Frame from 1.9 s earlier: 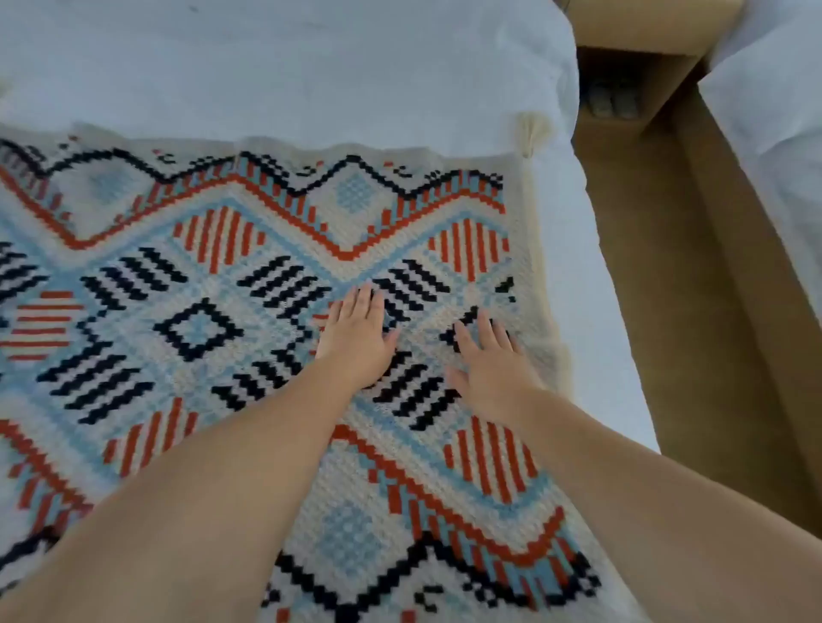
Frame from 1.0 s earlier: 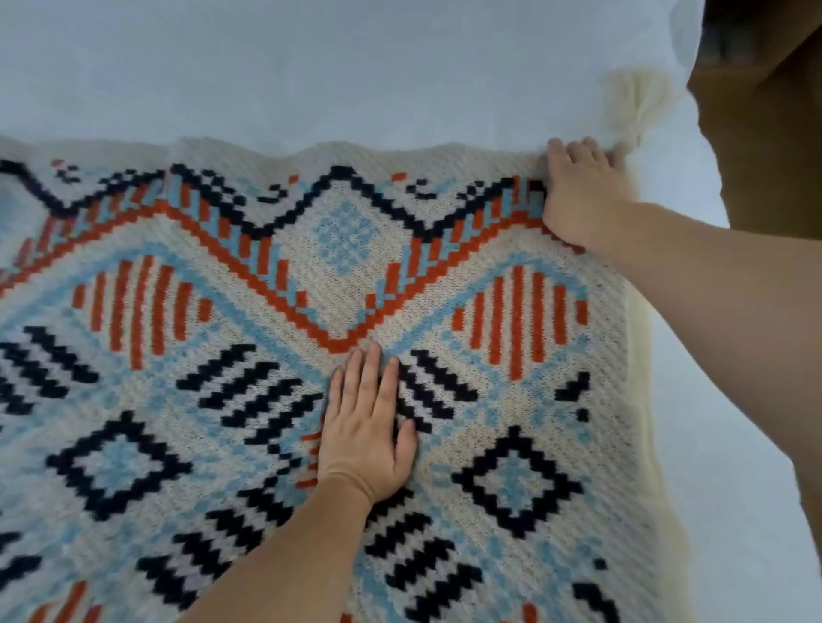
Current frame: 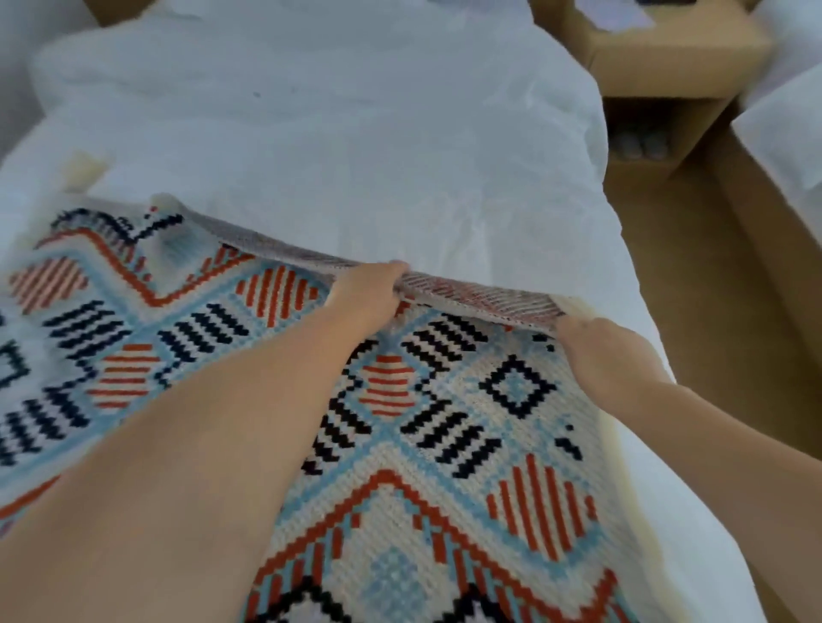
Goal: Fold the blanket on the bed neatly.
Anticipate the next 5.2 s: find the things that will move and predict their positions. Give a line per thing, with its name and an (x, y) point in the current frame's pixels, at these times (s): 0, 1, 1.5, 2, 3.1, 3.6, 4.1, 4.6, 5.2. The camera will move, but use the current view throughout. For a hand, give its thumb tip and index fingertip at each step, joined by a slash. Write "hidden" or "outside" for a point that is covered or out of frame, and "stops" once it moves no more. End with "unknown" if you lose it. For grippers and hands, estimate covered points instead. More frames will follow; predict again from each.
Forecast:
patterned knit blanket with tassels: (257, 398) (280, 497) (286, 517) (274, 529) outside outside (12, 577) (117, 489) (42, 487)
left hand: (392, 285)/(407, 260) (379, 591)/(379, 574) outside outside unknown
right hand: (583, 346)/(578, 348) (770, 583)/(712, 551) outside outside unknown

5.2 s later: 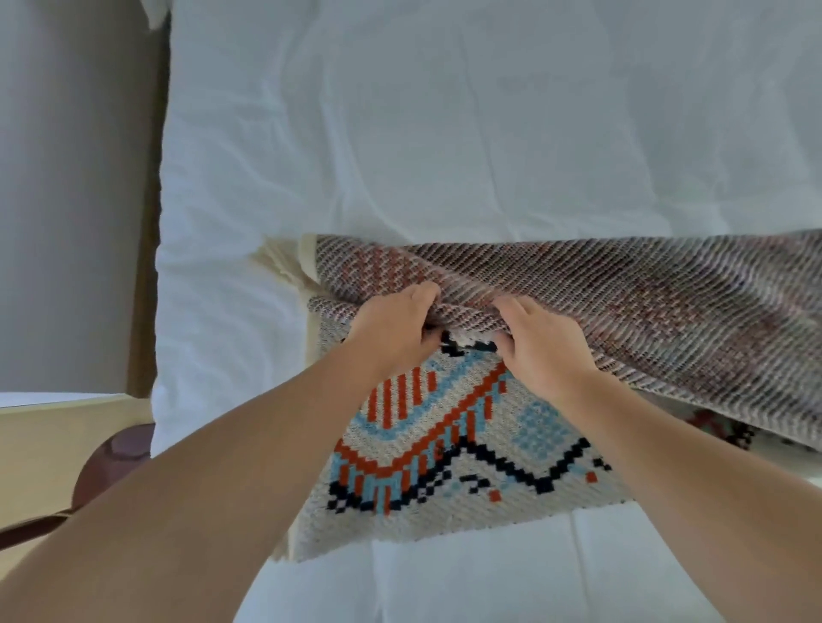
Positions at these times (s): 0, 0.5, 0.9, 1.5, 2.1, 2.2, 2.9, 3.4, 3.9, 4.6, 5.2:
patterned knit blanket with tassels: (604, 347) (606, 342) (594, 343) (594, 337) (605, 335) (587, 334) (571, 332) (581, 349) (558, 364) (558, 364) (579, 364)
left hand: (435, 322)/(435, 300) (312, 375)/(336, 360) (267, 492)/(299, 468) (288, 550)/(312, 520) (593, 500)/(584, 450) (625, 489)/(628, 442) (632, 466)/(628, 427) (709, 530)/(636, 461) (778, 415)/(712, 371) outside outside
right hand: (496, 323)/(493, 297) (528, 372)/(504, 346) (547, 445)/(498, 402) (520, 507)/(483, 464) (733, 509)/(707, 472) (787, 498)/(757, 458) (809, 450)/(780, 403) outside/(808, 445) (810, 403)/(789, 354) outside outside

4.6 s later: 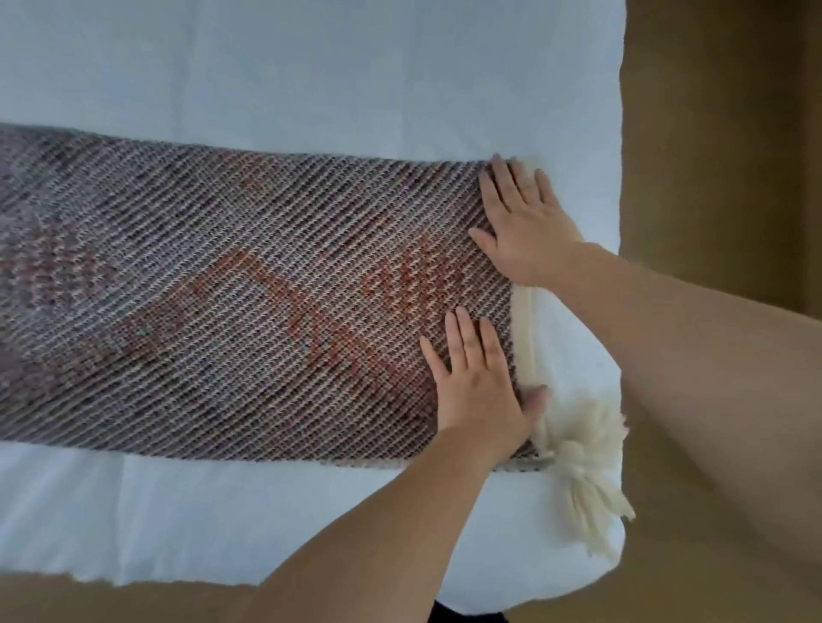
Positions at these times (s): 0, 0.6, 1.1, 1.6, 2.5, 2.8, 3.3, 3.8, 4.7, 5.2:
patterned knit blanket with tassels: (193, 295) (156, 286) outside outside outside outside outside outside outside outside
left hand: (540, 379)/(477, 315) (363, 434)/(363, 382) outside unknown
right hand: (472, 226)/(485, 171) (505, 138)/(500, 124) unknown

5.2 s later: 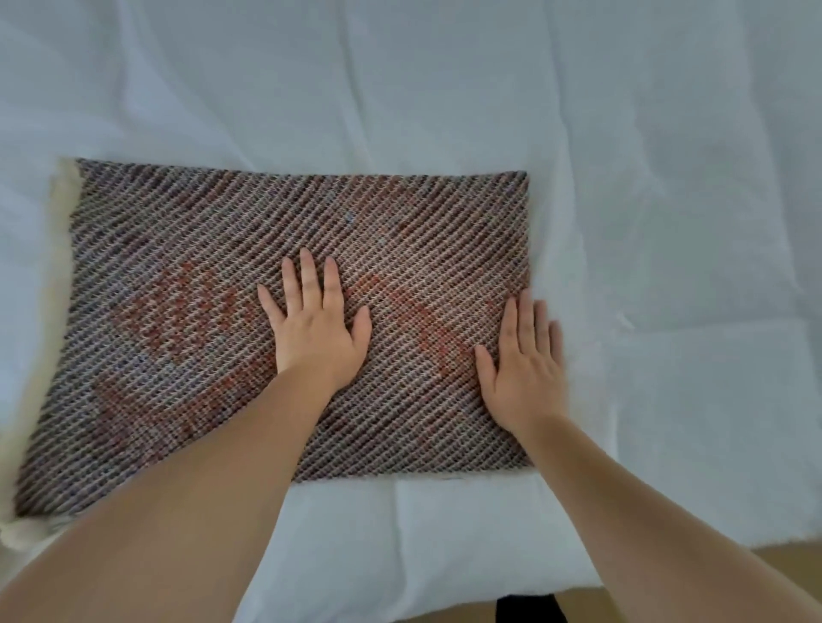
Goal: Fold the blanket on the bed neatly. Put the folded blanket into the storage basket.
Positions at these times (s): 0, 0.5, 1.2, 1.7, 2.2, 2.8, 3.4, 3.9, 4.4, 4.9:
patterned knit blanket with tassels: (295, 328) (295, 328) (292, 347) (169, 374) (130, 355) (104, 351) (104, 351) (104, 351) (120, 353) outside
left hand: (361, 303)/(322, 256) (438, 366)/(411, 316) (463, 409)/(429, 353) (192, 434)/(179, 394) outside/(14, 409) (34, 354)/outside (147, 227)/(117, 172) (130, 341)/(99, 284) (87, 295)/(96, 294) outside
right hand: (480, 342)/(513, 299) (487, 416)/(513, 370) (428, 209)/(423, 187) (149, 197)/(190, 165) (15, 177)/(56, 145) (73, 236)/(93, 172) (200, 219)/(241, 172) (204, 403)/(262, 357) (232, 297)/(275, 294) (202, 347)/(248, 334)

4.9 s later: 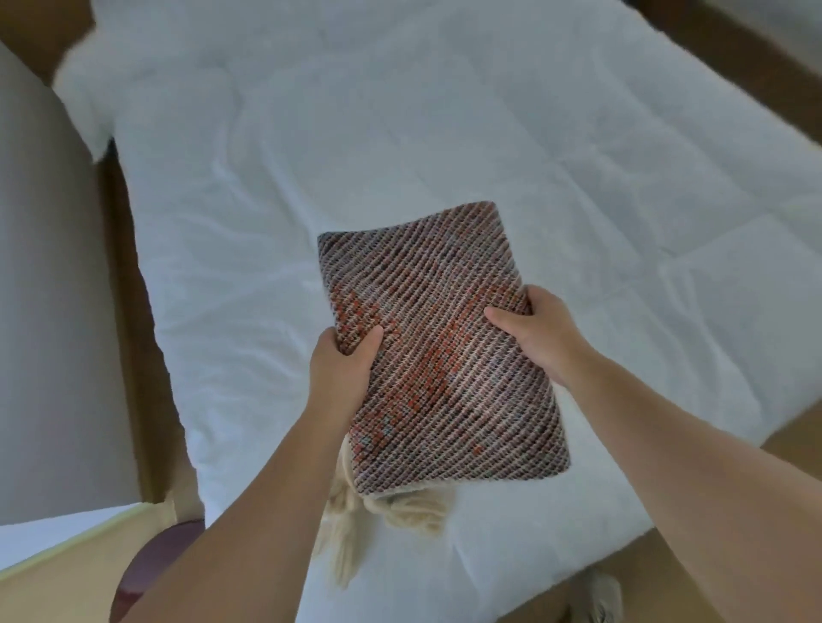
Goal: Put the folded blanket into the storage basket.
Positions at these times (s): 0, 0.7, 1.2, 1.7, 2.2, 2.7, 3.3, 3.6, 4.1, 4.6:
patterned knit blanket with tassels: (434, 344) hidden hidden hidden hidden hidden outside outside outside outside

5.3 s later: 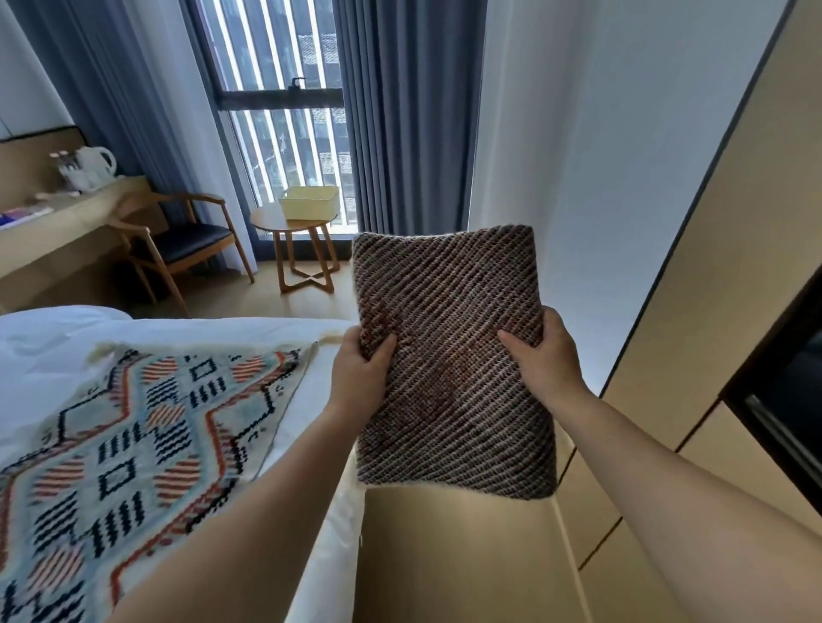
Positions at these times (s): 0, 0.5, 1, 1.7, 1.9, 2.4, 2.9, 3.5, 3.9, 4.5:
patterned knit blanket with tassels: (452, 360) (434, 283) (445, 229) (408, 193) (396, 186) (383, 173) (383, 158) (355, 147) (331, 143) (319, 143)
left hand: (394, 336)/(383, 328) (392, 265)/(382, 261) (412, 213)/(403, 214) (383, 180)/(377, 183) (370, 172)/(365, 175) (364, 160)/(358, 163) (366, 147)/(360, 148) (339, 141)/(336, 140) (316, 138)/(313, 141) (305, 141)/(302, 145)
right hand: (500, 329)/(519, 310) (469, 259)/(482, 248) (466, 204)/(472, 201) (423, 173)/(428, 173) (408, 165)/(414, 165) (394, 156)/(396, 156) (389, 142)/(391, 143) (360, 134)/(362, 135) (335, 130)/(336, 129) (320, 133)/(322, 133)

